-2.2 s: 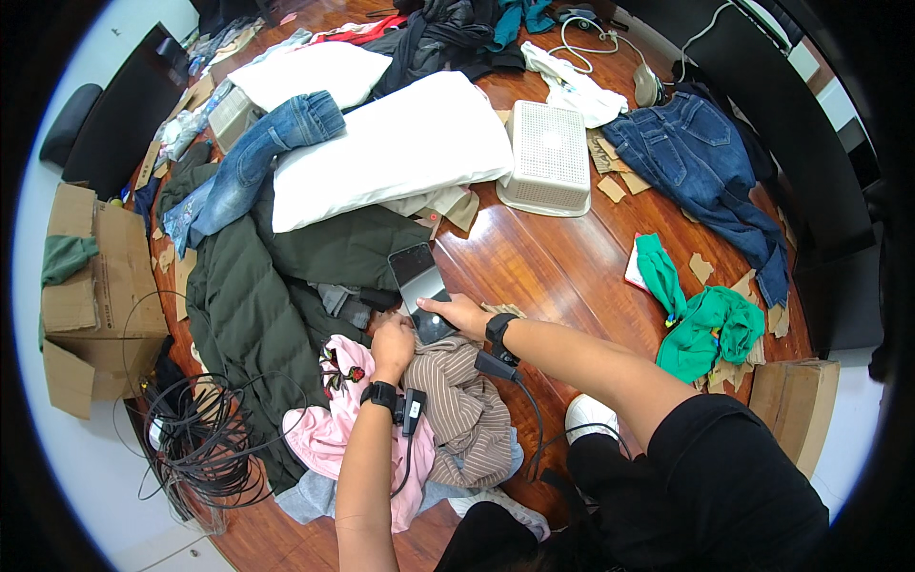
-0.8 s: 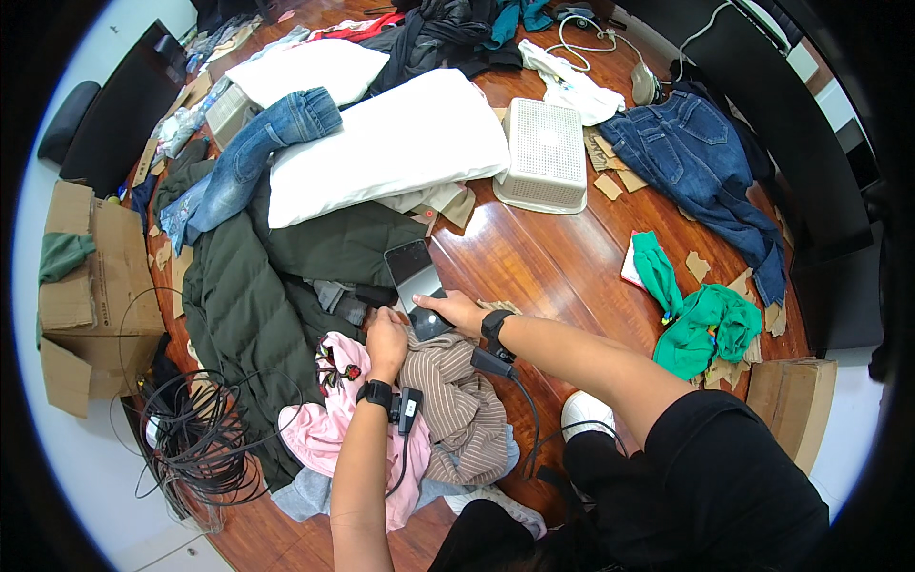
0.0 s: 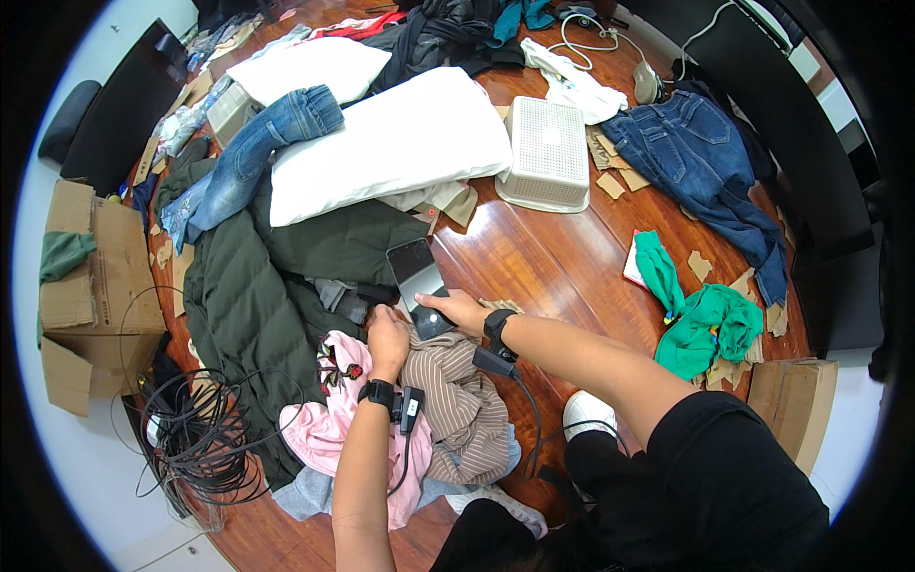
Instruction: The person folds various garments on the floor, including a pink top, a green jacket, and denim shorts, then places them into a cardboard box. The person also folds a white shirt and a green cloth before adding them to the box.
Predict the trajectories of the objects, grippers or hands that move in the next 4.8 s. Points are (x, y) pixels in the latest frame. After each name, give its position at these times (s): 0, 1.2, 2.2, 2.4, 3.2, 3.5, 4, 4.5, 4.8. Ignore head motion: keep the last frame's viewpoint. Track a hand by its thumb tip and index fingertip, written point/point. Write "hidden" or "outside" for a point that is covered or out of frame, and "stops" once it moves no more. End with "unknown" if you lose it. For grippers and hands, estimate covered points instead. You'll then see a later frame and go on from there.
black smartphone: (422, 287) (734, 220) hidden hidden hidden hidden hidden hidden hidden
left hand: (395, 321)/(389, 318) (407, 314)/(406, 311) (416, 310)/(410, 306) (414, 309)/(410, 306) (413, 313)/(410, 313) stops
right hand: (418, 296)/(420, 306) (756, 231)/(715, 235) (549, 342)/(538, 337) (525, 345)/(514, 340) (599, 316)/(586, 308) (683, 347)/(673, 340) (689, 416)/(684, 413) (664, 394)/(661, 393) (650, 369)/(646, 367)

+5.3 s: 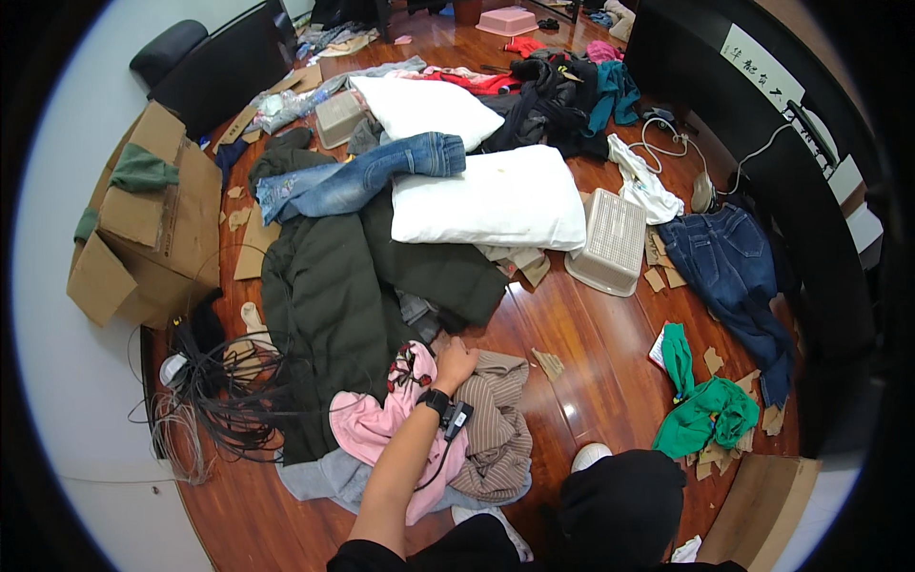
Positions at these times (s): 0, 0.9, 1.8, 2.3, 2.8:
pink top with embroidered flowers: (395, 422) (418, 430) (554, 283) (554, 304) (549, 324)
brown striped shirt: (493, 422) (489, 429) (498, 401) stops
left hand: (473, 348)/(462, 348) (420, 429)/(385, 401) (469, 415)/(453, 388) (482, 397)/(468, 364) (483, 390)/(482, 373)
right hand: (673, 503)/(672, 505) (424, 397)/(406, 364) (586, 300)/(586, 294) (537, 263)/(518, 240) (566, 304)/(558, 282)

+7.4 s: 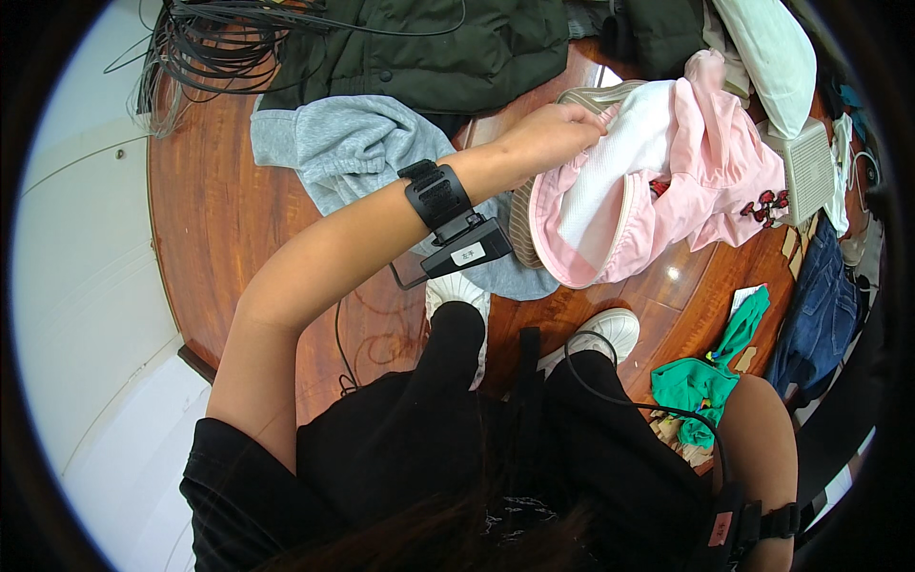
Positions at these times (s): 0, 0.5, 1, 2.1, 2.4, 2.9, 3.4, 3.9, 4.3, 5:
pink top with embroidered flowers: (661, 183) (660, 183) (667, 175) (665, 164) (665, 163) (663, 162) (664, 162) (664, 162) (664, 163) (657, 166)
left hand: (595, 139)/(605, 137) (595, 141)/(605, 138) (587, 136)/(591, 137) (529, 152)/(524, 151) stops

